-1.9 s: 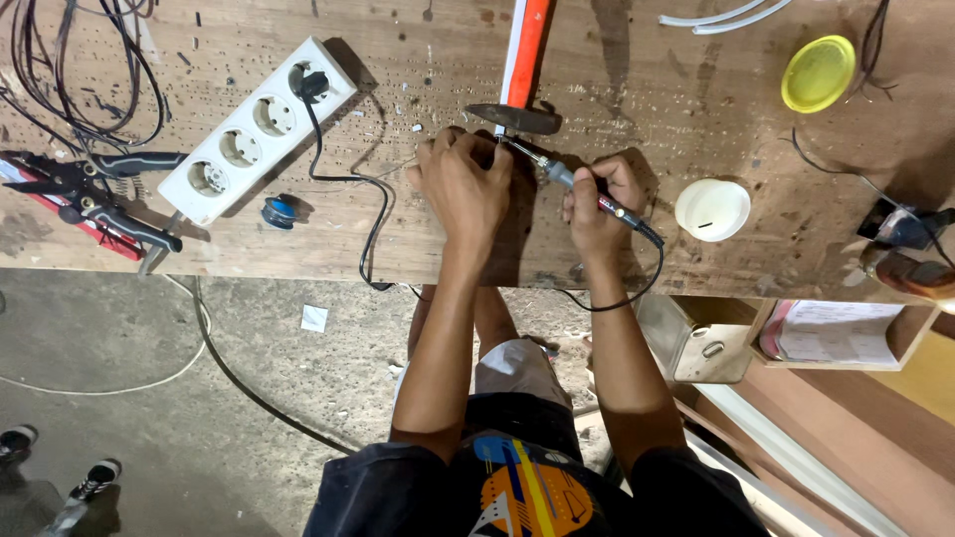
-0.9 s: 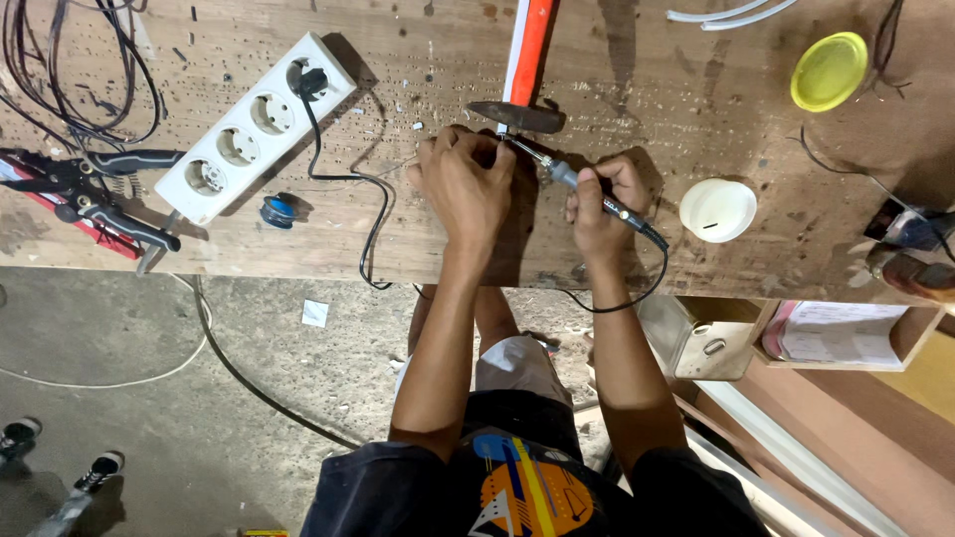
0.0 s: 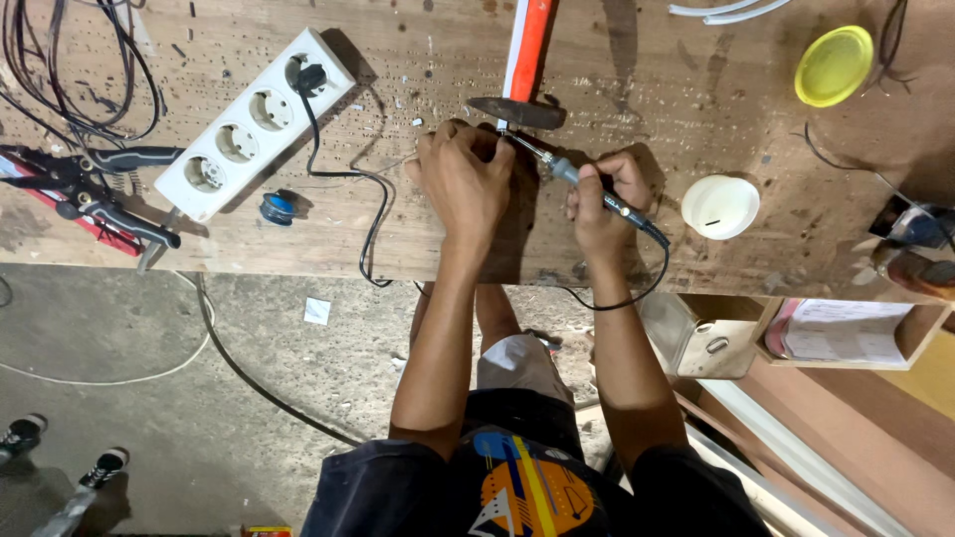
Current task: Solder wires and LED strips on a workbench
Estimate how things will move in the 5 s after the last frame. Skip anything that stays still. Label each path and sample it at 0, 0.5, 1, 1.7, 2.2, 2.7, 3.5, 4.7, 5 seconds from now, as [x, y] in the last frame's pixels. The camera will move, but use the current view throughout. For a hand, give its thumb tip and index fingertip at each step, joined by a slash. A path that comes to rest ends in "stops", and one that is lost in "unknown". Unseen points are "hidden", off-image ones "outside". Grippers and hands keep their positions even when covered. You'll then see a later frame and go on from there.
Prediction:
thin black lead wire: [424, 292] [423, 291] [422, 290] [421, 290] [435, 289] [451, 288] hidden hidden hidden
left hand: [501, 146]/[494, 149] [499, 147]/[493, 148] [500, 147]/[492, 147] [501, 147]/[494, 150] [513, 181]/[497, 149] [528, 203]/[504, 149] [542, 210]/[515, 154] [542, 201]/[516, 154] [542, 201]/[516, 154]

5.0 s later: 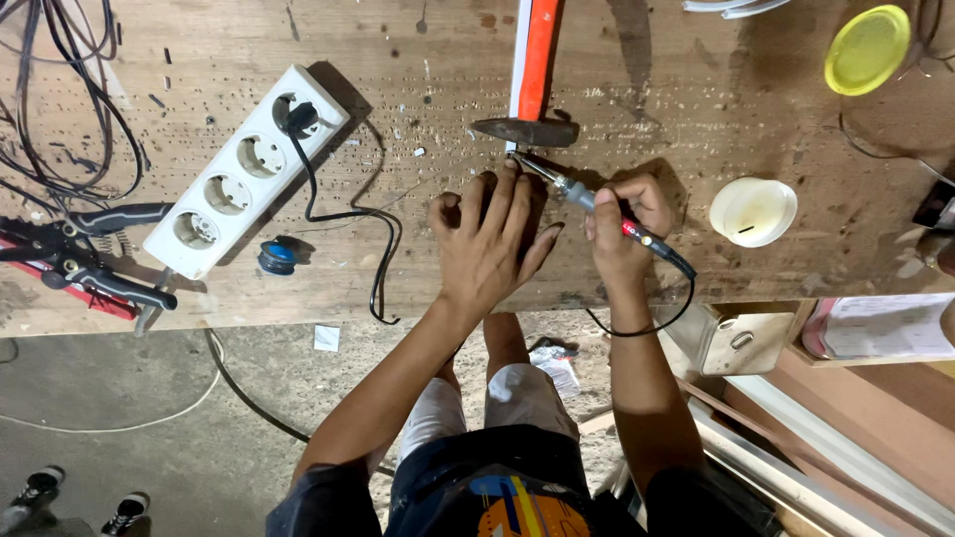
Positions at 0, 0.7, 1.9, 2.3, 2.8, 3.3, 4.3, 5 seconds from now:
soldering iron with grey-blue handle: [601, 210] [602, 211] [613, 216] [619, 217] [623, 216] [614, 218] stops
right hand: [604, 189]/[606, 202] [605, 190]/[608, 202] [617, 195]/[617, 205] [626, 200]/[628, 207] [629, 197]/[628, 207] [614, 195]/[616, 204] stops

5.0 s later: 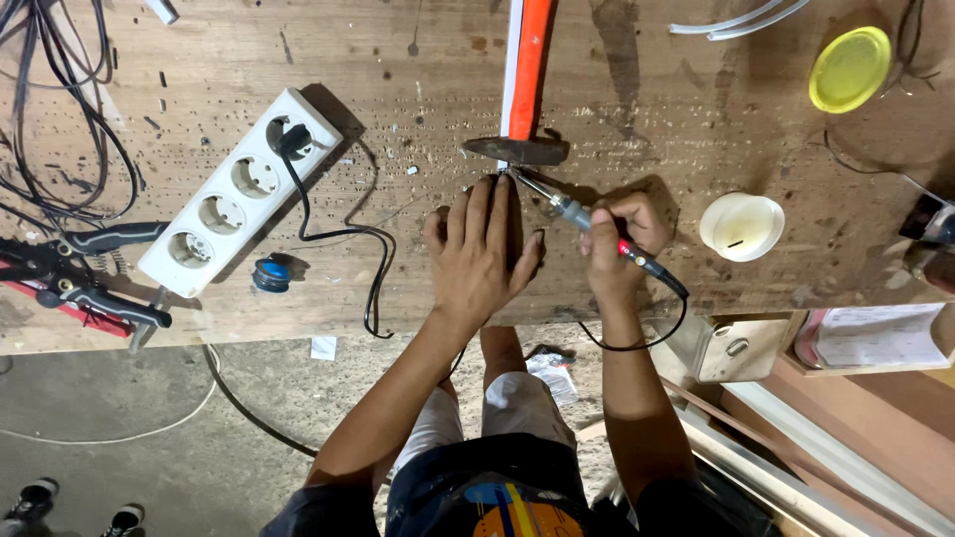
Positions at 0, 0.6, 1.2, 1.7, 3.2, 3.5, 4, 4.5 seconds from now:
soldering iron with grey-blue handle: [598, 230] [603, 232] [615, 234] [617, 231] [621, 231] [619, 228] [605, 223] [575, 250]
left hand: [537, 234]/[505, 181] [538, 234]/[505, 180] [539, 234]/[508, 180] [539, 234]/[507, 180] [531, 233]/[517, 206] stops
right hand: [598, 208]/[600, 220] [607, 209]/[607, 221] [621, 213]/[620, 225] [620, 213]/[620, 225] [628, 210]/[627, 220] [624, 211]/[625, 219] [609, 214]/[611, 217] [561, 243]/[577, 232]

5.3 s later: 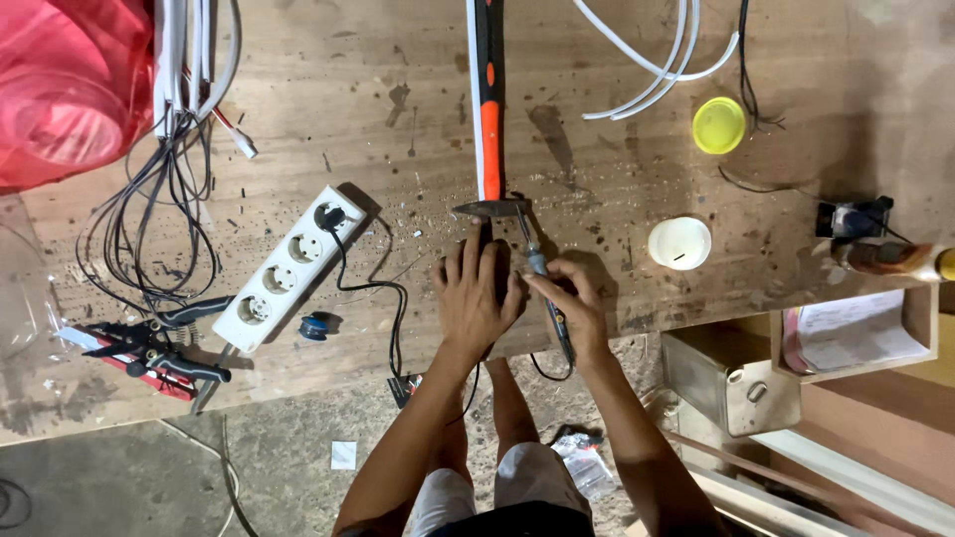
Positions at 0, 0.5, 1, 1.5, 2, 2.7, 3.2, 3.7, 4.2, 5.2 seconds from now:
left hand: [515, 276]/[496, 245] [511, 278]/[494, 245] [498, 276]/[483, 243] [520, 282]/[494, 225] [519, 275]/[487, 211] stops
right hand: [530, 290]/[543, 271] [526, 366]/[539, 282] [559, 339]/[531, 285] [560, 290]/[567, 260] [545, 289]/[553, 261] [547, 287]/[545, 272] [548, 287]/[554, 264] [550, 279]/[539, 297] [542, 284]/[550, 266] [558, 310]/[565, 287]

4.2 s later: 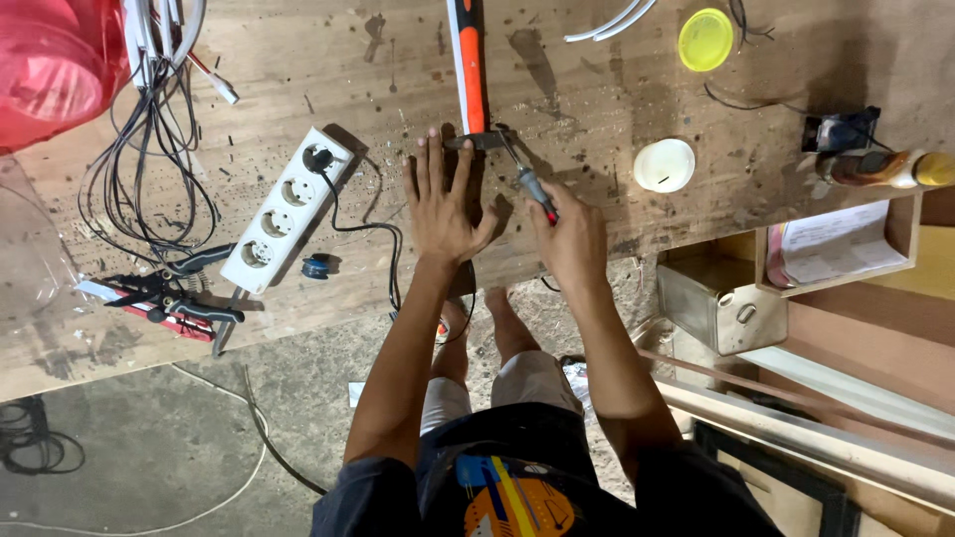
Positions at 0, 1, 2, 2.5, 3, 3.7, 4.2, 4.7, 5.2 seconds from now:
soldering iron with grey-blue handle: [536, 191] [544, 210] [541, 179] [517, 190] [540, 179] [592, 170] [551, 190] [556, 197] [547, 195]
blue spool of solder wire: [315, 267] [315, 267] [315, 267] [315, 267] [315, 265] [340, 250] stops
thin black lead wire: [475, 290] [475, 288] [465, 260] stops
right hand: [528, 208]/[535, 191] [543, 230]/[549, 208] [514, 193]/[522, 177] [508, 199]/[502, 189] [522, 196]/[526, 181] [607, 181]/[599, 154] [548, 182]/[543, 177] [547, 189]/[547, 188] [541, 181]/[539, 182]

